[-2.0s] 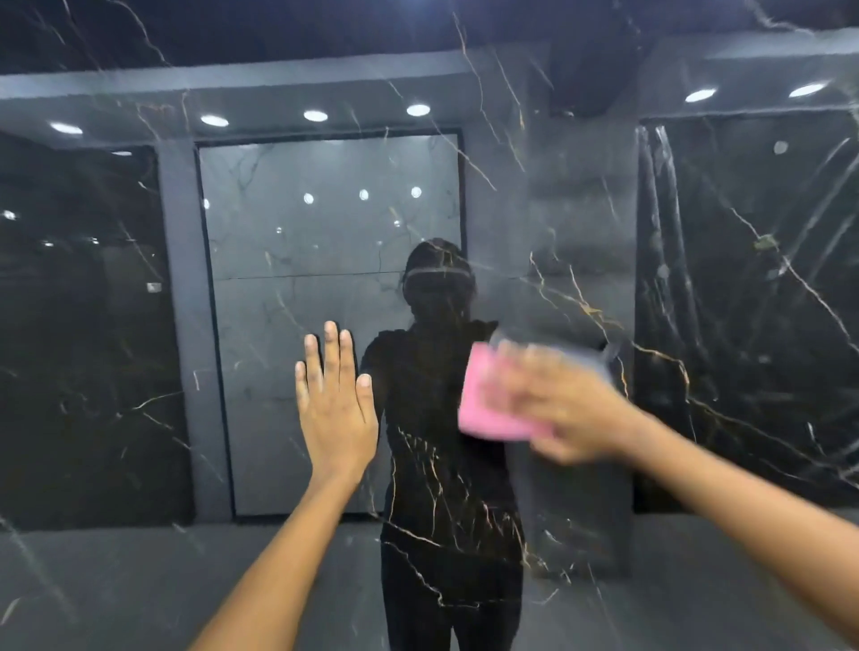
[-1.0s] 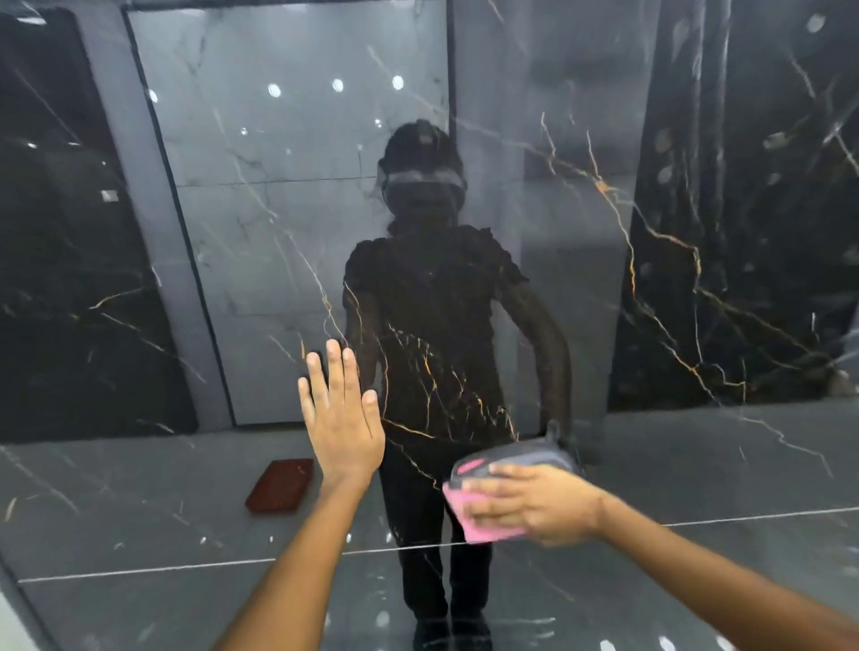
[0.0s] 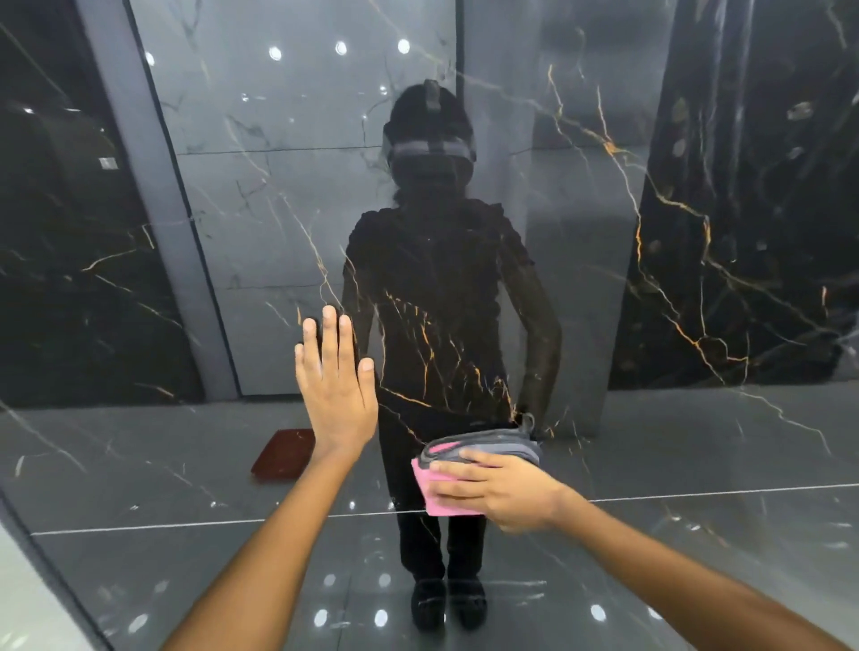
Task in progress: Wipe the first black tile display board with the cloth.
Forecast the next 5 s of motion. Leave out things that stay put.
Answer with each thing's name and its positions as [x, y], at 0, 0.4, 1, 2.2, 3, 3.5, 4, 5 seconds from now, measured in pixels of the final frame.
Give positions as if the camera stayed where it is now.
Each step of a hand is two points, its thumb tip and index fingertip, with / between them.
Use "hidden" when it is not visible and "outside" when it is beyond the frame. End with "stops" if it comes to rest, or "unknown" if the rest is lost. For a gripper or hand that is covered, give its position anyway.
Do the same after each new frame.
pink and gray cloth: [467, 470] [418, 323] [386, 411] [560, 518] [663, 177] outside outside outside
left hand: [356, 355]/[335, 312] [293, 379]/[262, 341] [287, 376]/[261, 341] [423, 388]/[410, 346] [455, 328]/[435, 280] [472, 158]/[436, 100] outside outside
right hand: [492, 490]/[435, 473] [417, 361]/[388, 308] [394, 435]/[343, 407] [569, 540]/[522, 508] [643, 215]/[668, 121] [737, 40]/outside outside outside

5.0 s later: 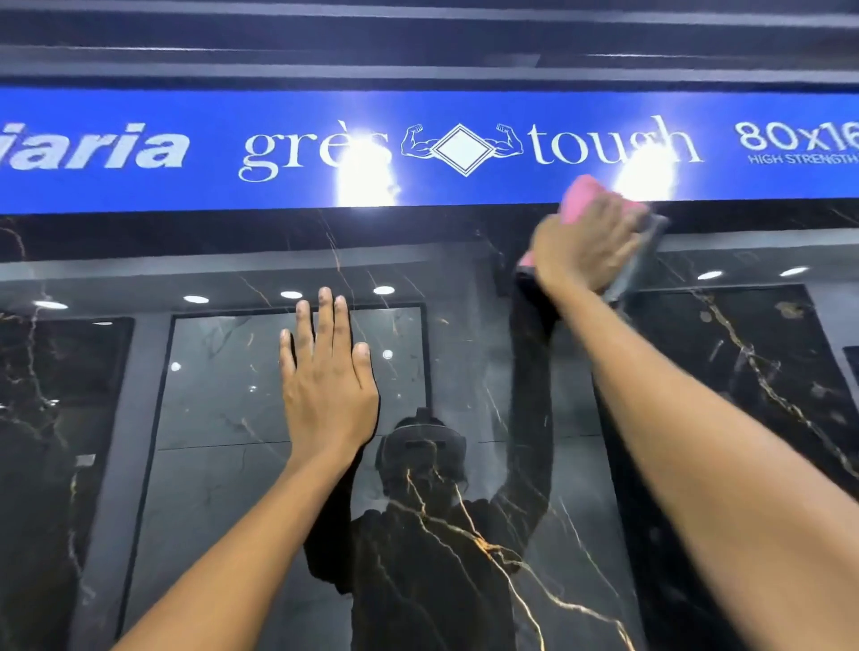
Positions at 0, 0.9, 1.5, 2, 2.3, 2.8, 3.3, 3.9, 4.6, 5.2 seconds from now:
pink and gray cloth: [593, 231] [694, 258] [637, 293] [626, 379] [602, 555] outside outside outside outside outside
left hand: [356, 344]/[333, 294] [431, 319]/[403, 276] [429, 320]/[403, 278] [445, 423]/[419, 372] [452, 491]/[427, 435] [454, 603]/[433, 531] outside/[429, 592] outside outside outside
right hand: [564, 231]/[603, 205] [658, 255]/[688, 215] [613, 358]/[590, 291] [620, 426]/[593, 352] [621, 555]/[560, 499] outside outside outside outside outside

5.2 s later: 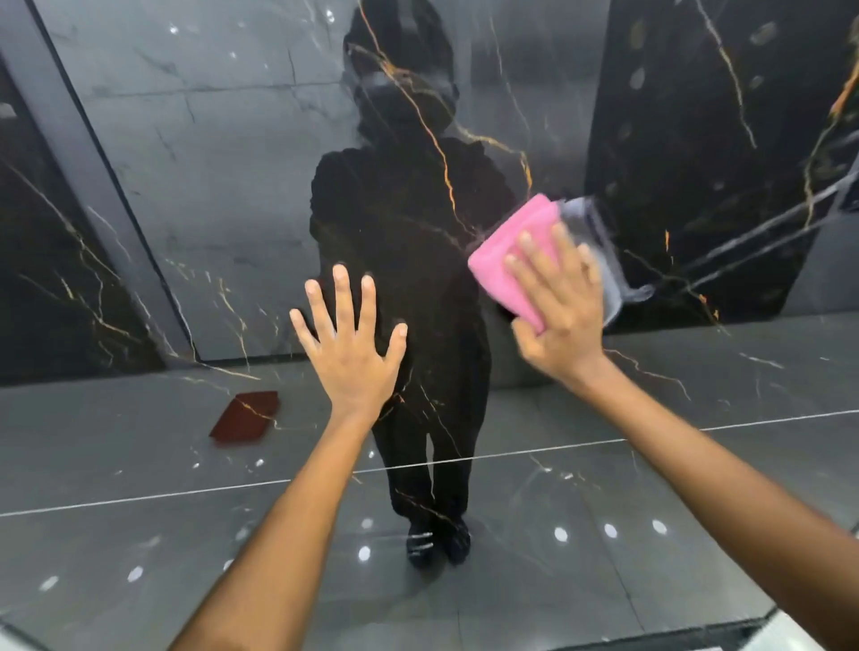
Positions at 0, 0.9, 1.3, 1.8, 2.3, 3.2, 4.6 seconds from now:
pink and gray cloth: [542, 263] [557, 361] [512, 450] [547, 441] [597, 377] [618, 228] outside
left hand: [396, 317]/[357, 270] [390, 313]/[359, 269] [380, 315]/[358, 270] [405, 317]/[373, 270] [484, 312]/[453, 272] [476, 84]/[440, 6] outside
right hand: [529, 303]/[508, 253] [549, 371]/[538, 323] [525, 447]/[487, 427] [552, 464]/[514, 442] [603, 372]/[573, 342] [609, 254]/[577, 202] outside

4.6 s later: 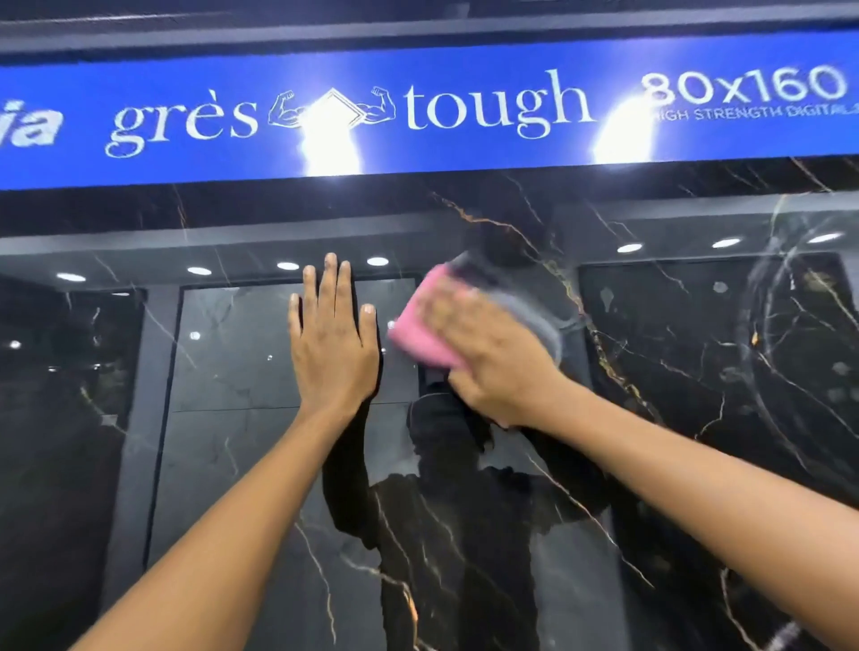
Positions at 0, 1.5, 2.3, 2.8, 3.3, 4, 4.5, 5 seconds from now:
pink and gray cloth: [467, 319] [499, 333] [541, 307] [557, 383] [564, 384] outside outside outside
left hand: [361, 305]/[337, 263] [367, 309]/[338, 264] [366, 310]/[339, 270] [428, 395]/[395, 349] [430, 398]/[398, 350] [437, 539]/[412, 480] outside/[421, 621] outside/[422, 626]
right hand: [462, 358]/[439, 303] [510, 350]/[484, 289] [511, 362]/[498, 306] [545, 425]/[517, 357] [555, 465]/[523, 400] outside outside outside

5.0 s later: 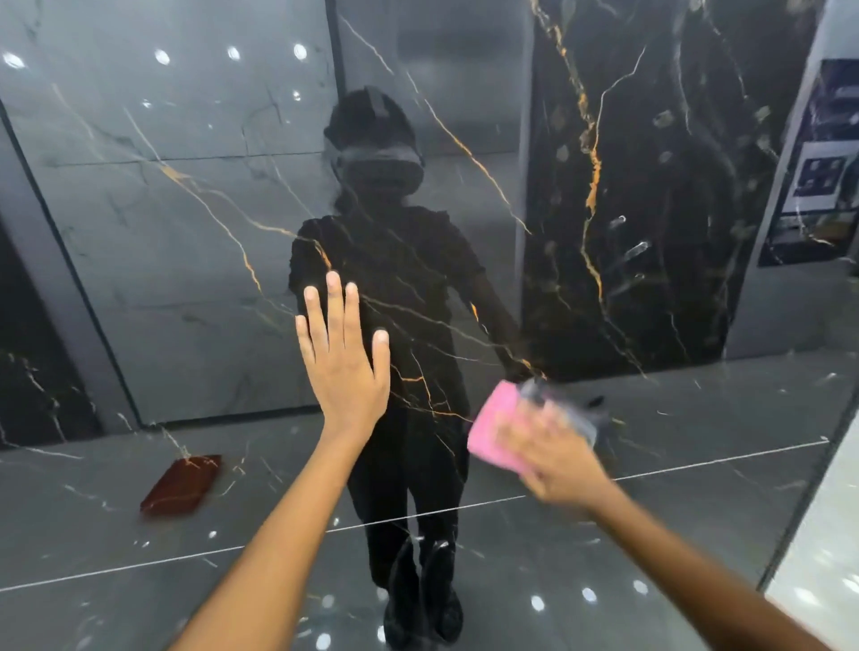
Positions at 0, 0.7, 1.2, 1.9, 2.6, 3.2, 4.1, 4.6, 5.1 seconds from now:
pink and gray cloth: [523, 427] [524, 475] [572, 455] [676, 246] [521, 303] [622, 66] outside outside outside
left hand: [369, 327]/[339, 282] [433, 390]/[418, 350] [435, 390]/[419, 352] [442, 279]/[422, 234] [428, 214]/[405, 158] outside outside outside outside
right hand: [518, 455]/[488, 418] [526, 482]/[537, 438] [545, 455]/[589, 420] [634, 263]/[690, 231] [501, 336]/[475, 291] [612, 99]/[612, 21] outside outside outside

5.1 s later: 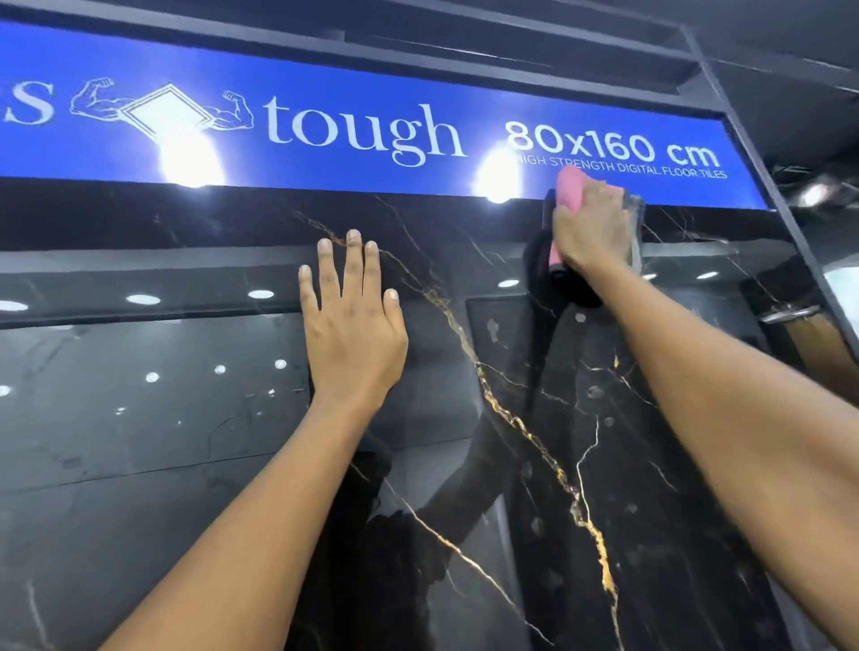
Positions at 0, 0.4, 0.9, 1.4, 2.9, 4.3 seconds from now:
pink and gray cloth: [588, 220] [632, 239] [667, 223] [663, 248] [714, 552] outside
left hand: [385, 290]/[362, 242] [414, 290]/[384, 256] [521, 312]/[479, 272] [523, 335]/[488, 291] [605, 643]/[564, 580] outside
right hand: [552, 220]/[581, 200] [625, 238]/[647, 205] [657, 199]/[671, 183] [659, 258]/[643, 215] [715, 592]/[672, 543] outside

